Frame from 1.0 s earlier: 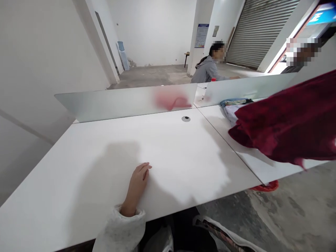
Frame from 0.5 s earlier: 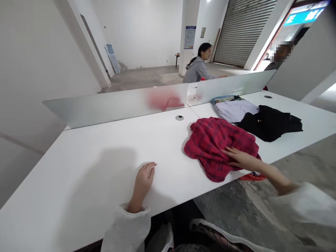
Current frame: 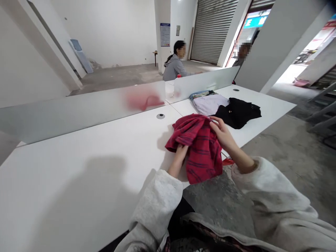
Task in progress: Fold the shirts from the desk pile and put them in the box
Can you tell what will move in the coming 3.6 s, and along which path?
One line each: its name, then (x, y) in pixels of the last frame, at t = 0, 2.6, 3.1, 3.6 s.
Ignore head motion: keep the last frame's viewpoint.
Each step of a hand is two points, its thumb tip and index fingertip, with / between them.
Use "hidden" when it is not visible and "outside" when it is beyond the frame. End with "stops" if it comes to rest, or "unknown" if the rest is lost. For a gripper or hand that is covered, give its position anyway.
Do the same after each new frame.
red plaid shirt: (198, 146) hidden (110, 168) (132, 185)

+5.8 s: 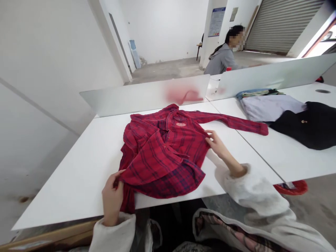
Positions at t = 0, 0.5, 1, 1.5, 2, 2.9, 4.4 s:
red plaid shirt: (164, 153) (170, 160) (171, 160) (172, 165) (169, 164) (168, 160) (171, 163)
left hand: (123, 177)/(125, 172) (158, 198)/(158, 183) (140, 200)/(140, 196) (118, 211)/(120, 206) (136, 117)/(136, 125) (148, 131)/(147, 128) (132, 212)/(142, 212)
right hand: (210, 136)/(209, 132) (210, 191)/(206, 172) (234, 176)/(220, 172) (256, 191)/(240, 180) (184, 110)/(185, 111) (172, 120)/(171, 120) (230, 187)/(227, 180)

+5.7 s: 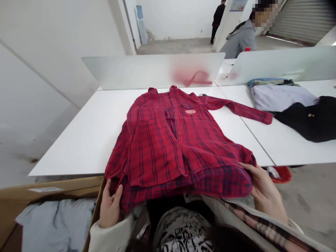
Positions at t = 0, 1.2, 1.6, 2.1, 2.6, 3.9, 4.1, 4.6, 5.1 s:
red plaid shirt: (173, 143) (171, 140) (171, 138) (167, 134) (168, 132) (172, 130) (171, 130) (173, 129) (165, 133)
left hand: (123, 184)/(113, 178) (132, 192)/(128, 194) (139, 141)/(134, 136) (146, 120)/(141, 112) (144, 146)/(145, 138) (150, 154)/(158, 145) (158, 154)/(167, 150) (155, 144)/(158, 150) (146, 150)/(146, 141)
right hand: (236, 162)/(230, 157) (245, 175)/(236, 163) (190, 137)/(185, 128) (174, 113)/(176, 107) (177, 118)/(178, 114) (195, 153)/(184, 149) (191, 148)/(190, 148) (195, 156)/(185, 152) (162, 100)/(159, 99)

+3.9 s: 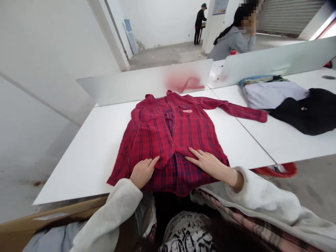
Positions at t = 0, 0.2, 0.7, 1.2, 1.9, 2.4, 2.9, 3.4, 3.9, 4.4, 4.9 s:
red plaid shirt: (171, 140) (169, 141) (171, 141) (164, 144) (167, 148) (168, 148) (167, 147) (167, 145) (169, 149) (169, 142) (168, 143)
left hand: (152, 167)/(158, 157) (159, 166)/(169, 161) (155, 158)/(159, 162) (148, 164)/(147, 154) (127, 165)/(124, 155) (92, 161)/(93, 157) (72, 162)/(75, 167) (90, 174)/(90, 175) unknown
right hand: (197, 161)/(185, 157) (191, 157)/(190, 156) (195, 166)/(186, 162) (158, 112)/(154, 111) (151, 104)/(148, 101) (154, 107)/(149, 106) (150, 108)/(150, 105) (149, 109)/(149, 105) (150, 109)/(149, 106) (131, 119)/(129, 120) (130, 118)/(129, 115)

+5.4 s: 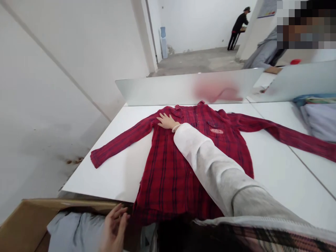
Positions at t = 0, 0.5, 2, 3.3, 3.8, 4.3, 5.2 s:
red plaid shirt: (192, 165) (192, 160) (196, 161) (190, 160) (189, 162) (188, 162) (193, 156)
left hand: (127, 211)/(121, 204) (194, 134)/(193, 129) (210, 118)/(205, 112) (186, 208)/(191, 217) (176, 223)/(180, 228) (174, 221)/(178, 234) unknown
right hand: (158, 123)/(157, 118) (287, 117)/(285, 121) unknown

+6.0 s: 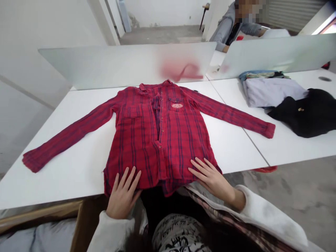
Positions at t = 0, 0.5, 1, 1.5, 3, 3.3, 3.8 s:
left hand: (140, 187)/(142, 171) (143, 188)/(146, 176) (146, 186)/(152, 178) (162, 193)/(166, 182) (107, 179)/(104, 182) (114, 184)/(110, 178) (154, 186)/(161, 180)
right hand: (198, 178)/(188, 169) (189, 180)/(185, 168) (168, 178)/(165, 169) (166, 176)/(157, 170) (222, 162)/(223, 163) (225, 164)/(223, 156) (185, 184)/(173, 175)

